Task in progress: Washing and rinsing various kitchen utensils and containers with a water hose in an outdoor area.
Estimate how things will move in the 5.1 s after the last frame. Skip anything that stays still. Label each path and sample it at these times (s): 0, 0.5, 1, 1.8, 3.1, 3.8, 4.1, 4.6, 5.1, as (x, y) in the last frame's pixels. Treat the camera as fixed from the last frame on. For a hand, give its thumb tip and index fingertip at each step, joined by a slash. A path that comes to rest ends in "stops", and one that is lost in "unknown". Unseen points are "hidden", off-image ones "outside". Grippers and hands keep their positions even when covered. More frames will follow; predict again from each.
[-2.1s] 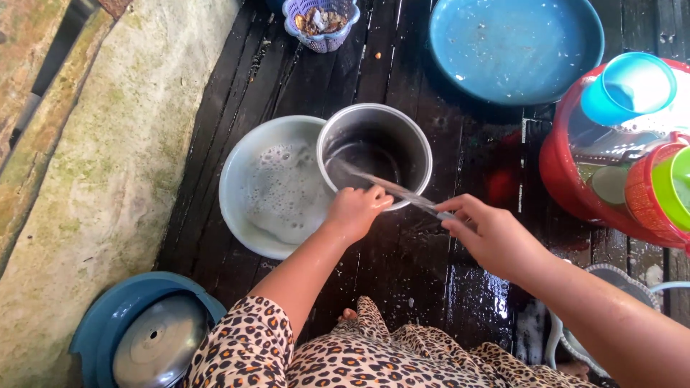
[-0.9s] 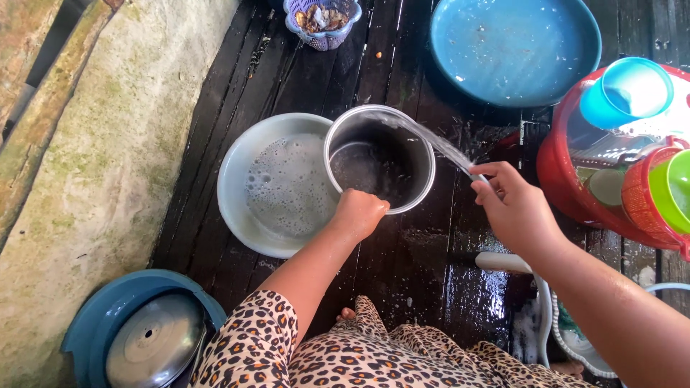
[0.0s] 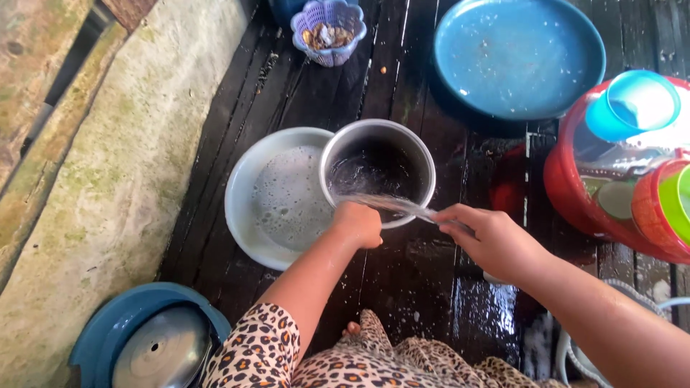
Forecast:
silver metal pot: (377, 172) (384, 177) (389, 179) (403, 157) (382, 148) (376, 173) (375, 173) (374, 172) (304, 159)
pale blue water hose: (446, 222) (460, 223) (482, 204) (479, 195) (476, 198) (473, 196) (459, 221) (454, 223) (477, 230)
left hand: (376, 241)/(366, 229) (378, 240)/(370, 230) (374, 236)/(373, 238) (394, 171)/(383, 158) (389, 177)/(370, 166) (372, 225)/(382, 225) (383, 234)/(377, 231) (378, 228)/(375, 233) (259, 160)/(271, 168)
right hand: (446, 231)/(436, 216) (460, 229)/(455, 222) (484, 210)/(478, 203) (474, 202)/(473, 183) (469, 203)/(474, 189) (466, 205)/(466, 191) (455, 225)/(459, 218) (450, 231)/(450, 220) (468, 238)/(470, 223)

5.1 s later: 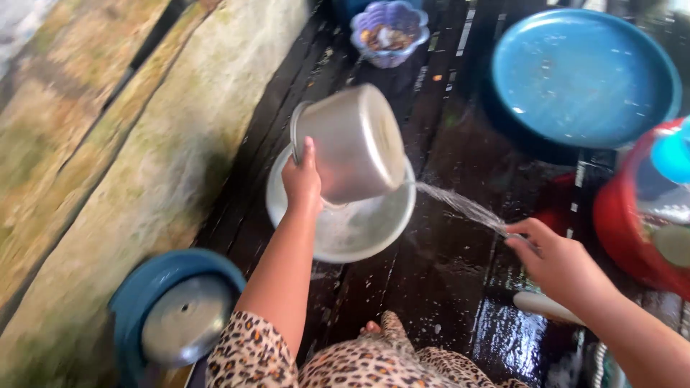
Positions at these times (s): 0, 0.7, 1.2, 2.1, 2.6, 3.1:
silver metal pot: (349, 144) (151, 282) (183, 297) (168, 310) stops
white plastic basin: (345, 221) (345, 221) (345, 221) (339, 187) (359, 154) (429, 123)
pale blue water hose: (517, 238) (527, 218) (528, 228) (490, 269) (500, 252) (522, 237)
left hand: (309, 139)/(316, 149) (92, 347)/(122, 313) (127, 361)/(153, 356) (325, 240)/(325, 244) (334, 157)/(324, 151) (416, 172)/(413, 171)
right hand: (508, 244)/(511, 230) (522, 223)/(519, 209) (523, 235)/(522, 223) (485, 280)/(480, 262) (495, 262)/(492, 245) (514, 244)/(514, 228)

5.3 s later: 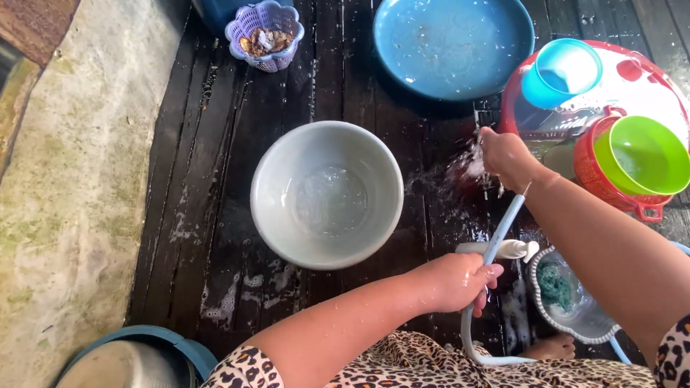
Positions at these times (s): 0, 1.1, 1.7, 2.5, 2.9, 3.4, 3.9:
white plastic basin: (327, 195) (327, 195) (327, 195) (325, 200) (324, 201) (296, 188) (281, 177)
pale blue water hose: (499, 237) (426, 263) (353, 263) (432, 174) (400, 195) (368, 232) (370, 209)
left hand: (498, 269)/(488, 289) (391, 221)/(414, 233) (305, 248)/(285, 239) (340, 278)/(342, 255) (338, 271)/(340, 252) (324, 227)/(320, 211) (246, 196)/(253, 202)
right hand: (497, 130)/(495, 125) (388, 222)/(384, 203) (375, 271)/(359, 251) (456, 210)/(449, 184) (417, 212)/(405, 184) (390, 249)/(369, 218) (393, 232)/(381, 198)

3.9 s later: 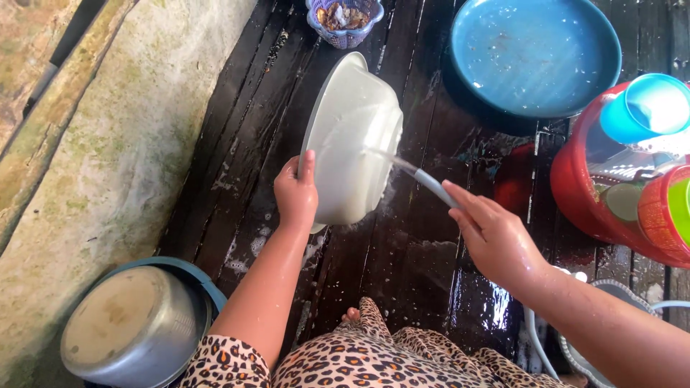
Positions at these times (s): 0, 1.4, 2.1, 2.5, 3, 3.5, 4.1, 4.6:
white plastic basin: (351, 140) (336, 130) (321, 126) (344, 153) (344, 189) (340, 194) stops
pale blue water hose: (436, 188) (447, 167) (471, 152) (424, 207) (418, 242) (400, 261) (395, 274) (406, 249)
left hand: (312, 152)/(313, 161) (251, 179)/(274, 166) (236, 167)/(251, 165) (361, 211)/(365, 199) (356, 252)/(351, 236) (312, 219)/(310, 219) (283, 248)/(294, 250) (262, 216)/(272, 217)
right hand: (454, 214)/(449, 180) (464, 199)/(461, 167) (480, 177)/(479, 150) (446, 229)/(430, 195) (440, 266)/(407, 226) (421, 274)/(398, 251) (407, 284)/(387, 268) (424, 263)/(405, 247)

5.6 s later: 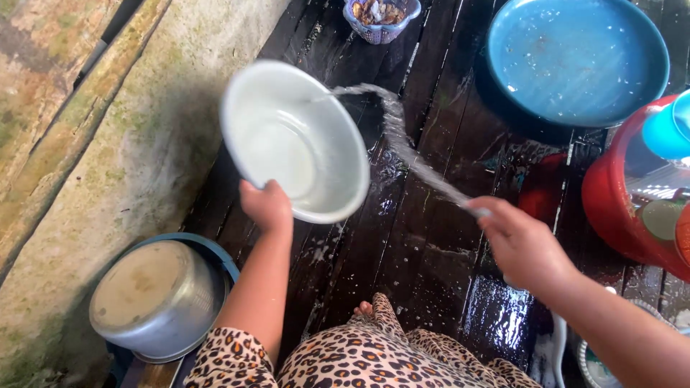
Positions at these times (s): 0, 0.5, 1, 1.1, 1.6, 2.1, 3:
white plastic basin: (294, 142) (234, 121) (270, 99) (266, 97) (280, 166) (285, 166) (308, 160)
pale blue water hose: (479, 211) (427, 263) (444, 249) (454, 237) (508, 194) (461, 237) (616, 189)
left hand: (270, 184)/(261, 176) (239, 175)/(235, 176) (263, 167)/(266, 173) (259, 169)/(262, 173) (245, 212)/(231, 206) (274, 225)/(253, 223) (298, 208)/(313, 190)
right hand: (481, 222)/(472, 202) (437, 272)/(421, 258) (464, 254)/(445, 240) (464, 246)/(448, 231) (503, 205)/(498, 189) (472, 248)/(460, 230) (620, 193)/(613, 176)

